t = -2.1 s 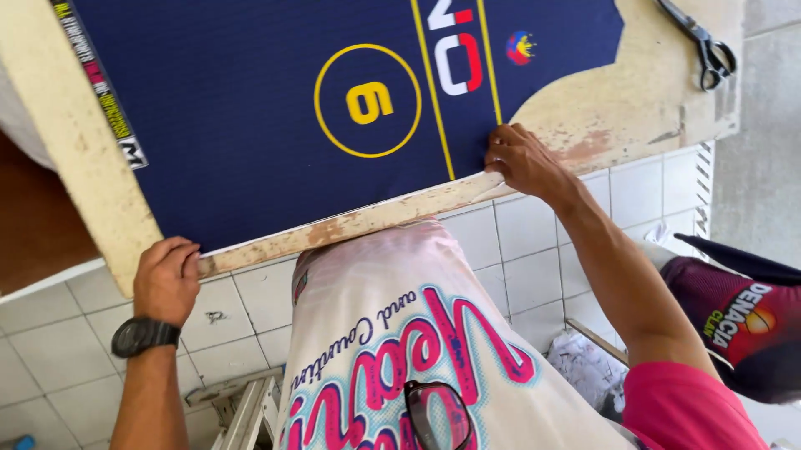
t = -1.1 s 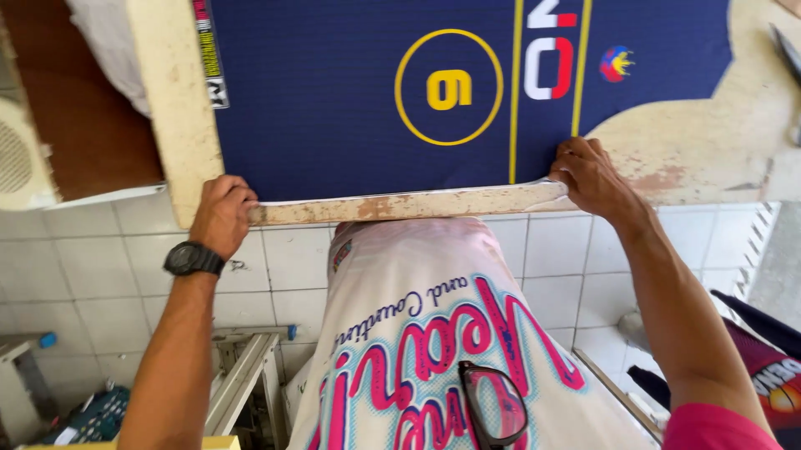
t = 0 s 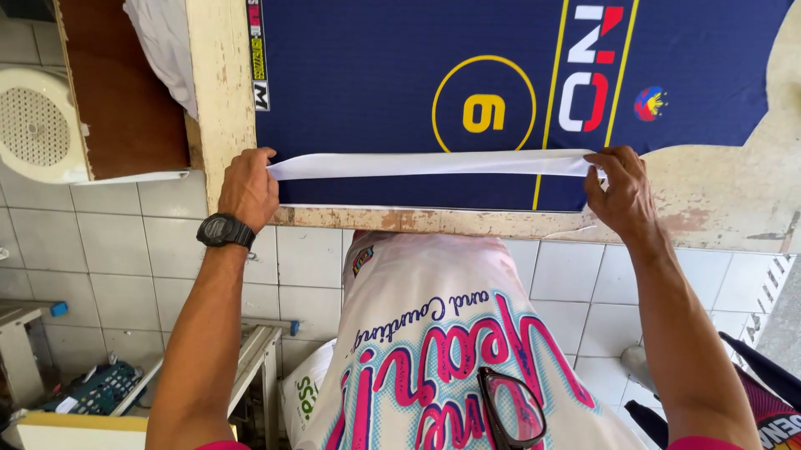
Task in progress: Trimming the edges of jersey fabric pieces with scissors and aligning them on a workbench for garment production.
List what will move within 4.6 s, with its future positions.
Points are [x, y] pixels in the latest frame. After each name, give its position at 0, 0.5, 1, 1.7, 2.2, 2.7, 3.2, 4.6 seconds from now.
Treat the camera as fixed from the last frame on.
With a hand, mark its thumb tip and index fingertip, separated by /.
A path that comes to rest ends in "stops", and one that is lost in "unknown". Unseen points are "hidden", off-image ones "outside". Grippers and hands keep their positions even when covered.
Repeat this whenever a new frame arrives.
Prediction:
navy jersey panel with white reverse side: [463, 94] outside outside outside outside outside outside outside
left hand: [268, 170]/[272, 152] [231, 24]/[228, 17] outside outside outside outside [531, 2]/outside outside
right hand: [593, 164]/[588, 155] [653, 38]/[664, 31] outside outside outside outside outside outside

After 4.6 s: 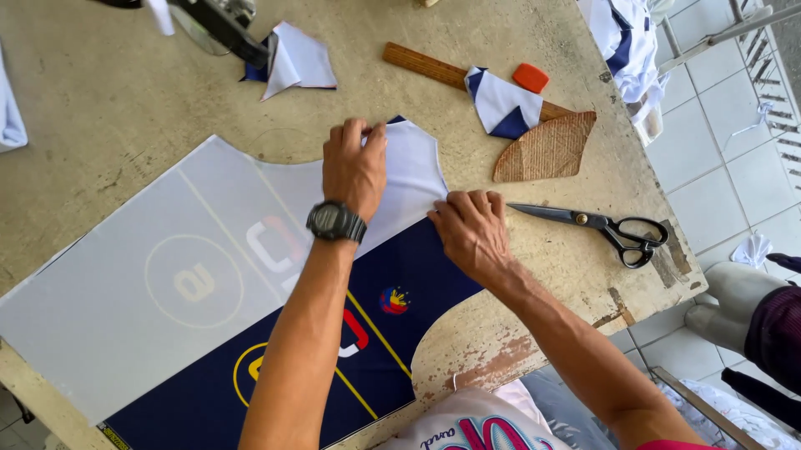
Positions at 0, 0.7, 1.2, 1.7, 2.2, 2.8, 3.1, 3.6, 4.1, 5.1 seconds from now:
navy jersey panel with white reverse side: [213, 262] [208, 262] [177, 296] [178, 295] [178, 292] [162, 310] [159, 313] [222, 279] stops
brown curved cardboard template: [548, 150] [548, 150] [548, 150] [548, 150] [548, 150] [548, 150] [548, 150] [563, 128] [566, 125] [421, 228]
left hand: [379, 144]/[380, 133] [331, 170]/[330, 153] [168, 368]/[148, 375] [103, 398]/[102, 399] [84, 332]/[58, 321] [12, 346]/outside [130, 338]/[75, 330] [190, 396]/[136, 398] [323, 367]/[281, 361] [396, 264]/[380, 243]
right hand: [428, 213]/[437, 207] [421, 215]/[432, 204] [398, 220]/[403, 207] [405, 216]/[420, 187] [393, 229]/[419, 200] [397, 230]/[408, 200] [397, 216]/[411, 196] [496, 179]/[509, 144] [584, 152]/[619, 113] [478, 243]/[479, 233]

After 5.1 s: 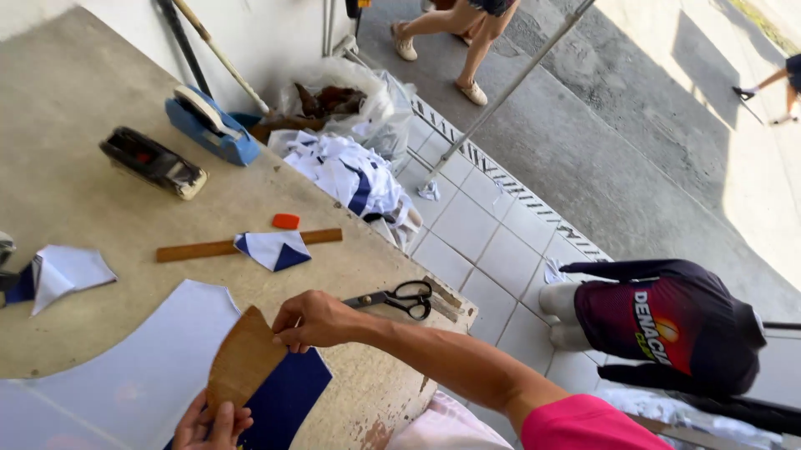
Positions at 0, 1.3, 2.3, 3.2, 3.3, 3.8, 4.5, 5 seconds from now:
brown curved cardboard template: [244, 359] [221, 338] [230, 333] [230, 334] stops
left hand: [226, 404]/[207, 392] [215, 382]/[177, 375] [231, 377]/[185, 368] [272, 354]/[236, 348] [271, 354]/[236, 347] [270, 354]/[238, 345] [247, 373]/[231, 350] [255, 353]/[223, 329]
right hand: [272, 343]/[278, 336] [231, 327]/[244, 325] [235, 330]/[250, 324] [235, 330]/[249, 326] [235, 330]/[249, 326] [241, 329]/[247, 322] [234, 330]/[252, 325] [240, 320]/[255, 316]

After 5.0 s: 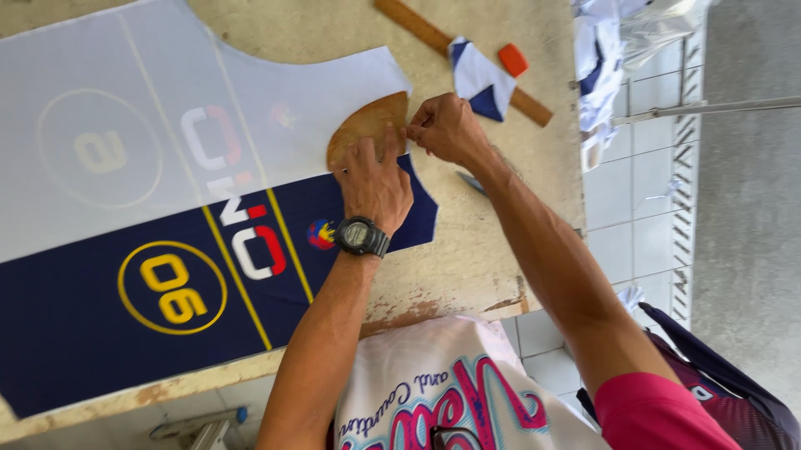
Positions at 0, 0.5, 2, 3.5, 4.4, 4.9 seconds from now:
brown curved cardboard template: [369, 127] [352, 127] [358, 130] [392, 115] [459, 253] [443, 254]
orange tailor's chalk: [512, 60] [511, 39] [383, 94] [516, 66] [508, 64] [460, 40]
left hand: [394, 169]/[387, 126] [407, 153]/[389, 106] [418, 151]/[390, 107] [392, 142]/[361, 119] [446, 276]/[437, 254] [133, 123]/[76, 95]
right hand: [404, 128]/[419, 136] [507, 53]/[519, 43] [400, 80]/[396, 85] [534, 145]/[528, 137] [512, 73]/[503, 45] [464, 52]/[468, 35]

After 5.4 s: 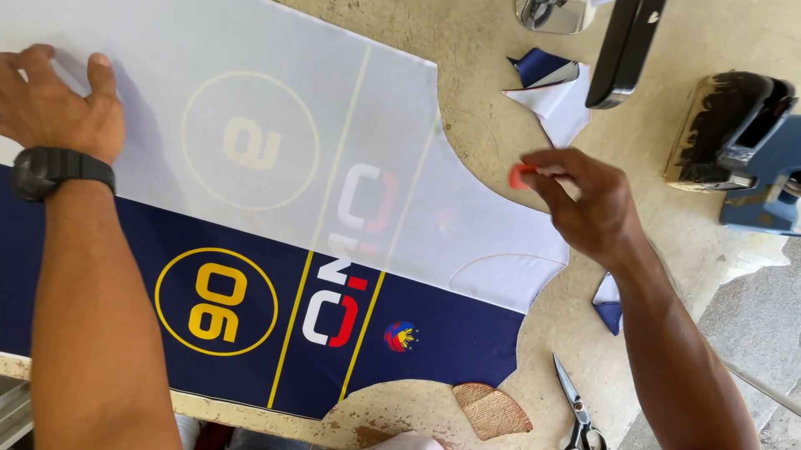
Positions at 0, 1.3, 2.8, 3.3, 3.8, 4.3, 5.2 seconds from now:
orange tailor's chalk: [521, 176] [528, 142] [525, 135] stops
black-handled scissors: [577, 408] [577, 408] [506, 230] [469, 192] [451, 175] [462, 216] [448, 199]
left hand: [100, 57]/[50, 53] [420, 210]/[416, 184] [387, 325]/[388, 301] [442, 294]/[447, 268] [482, 216]/[484, 188] [521, 145]/[517, 79] [519, 143]/[524, 74]
right hand: [529, 180]/[526, 160] [538, 139]/[537, 119] [501, 297]/[532, 265] [466, 248]/[493, 225] [461, 233]/[478, 224] [448, 228]/[470, 232] [427, 215]/[457, 223]

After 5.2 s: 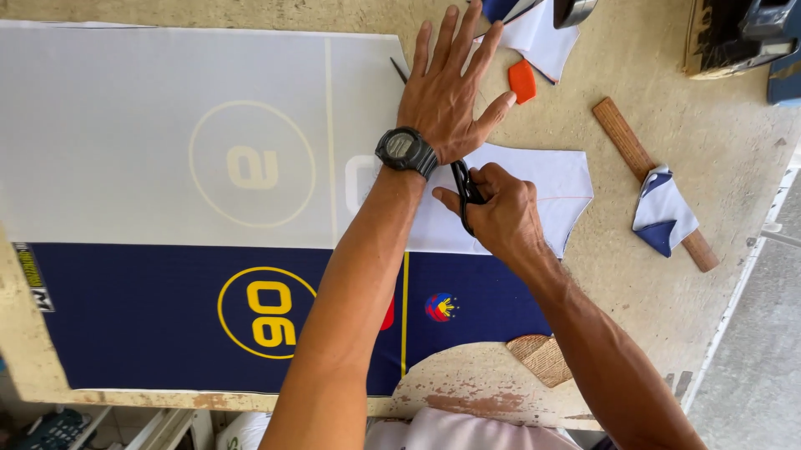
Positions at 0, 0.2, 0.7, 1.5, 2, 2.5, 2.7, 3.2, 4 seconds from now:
black-handled scissors: [458, 175] [455, 178] [443, 172] [462, 167] [634, 391] [651, 443] [662, 435] outside [446, 363]
thin white fabric trimming: hidden hidden hidden [422, 63] [457, 73] [664, 310] stops
left hand: [515, 98]/[500, 26] [515, 104]/[505, 28] [514, 99]/[497, 8] outside [467, 89]/[462, 84] [540, 102]/[584, 72] [575, 183]/[620, 170] [488, 194]/[525, 187] [449, 228]/[472, 233]
right hand: [439, 198]/[471, 197] [433, 195]/[465, 198] [422, 188]/[455, 196] [444, 233]/[472, 226] [586, 427]/[619, 407] outside/[612, 444] outside/[614, 430] outside [403, 381]/[424, 369]

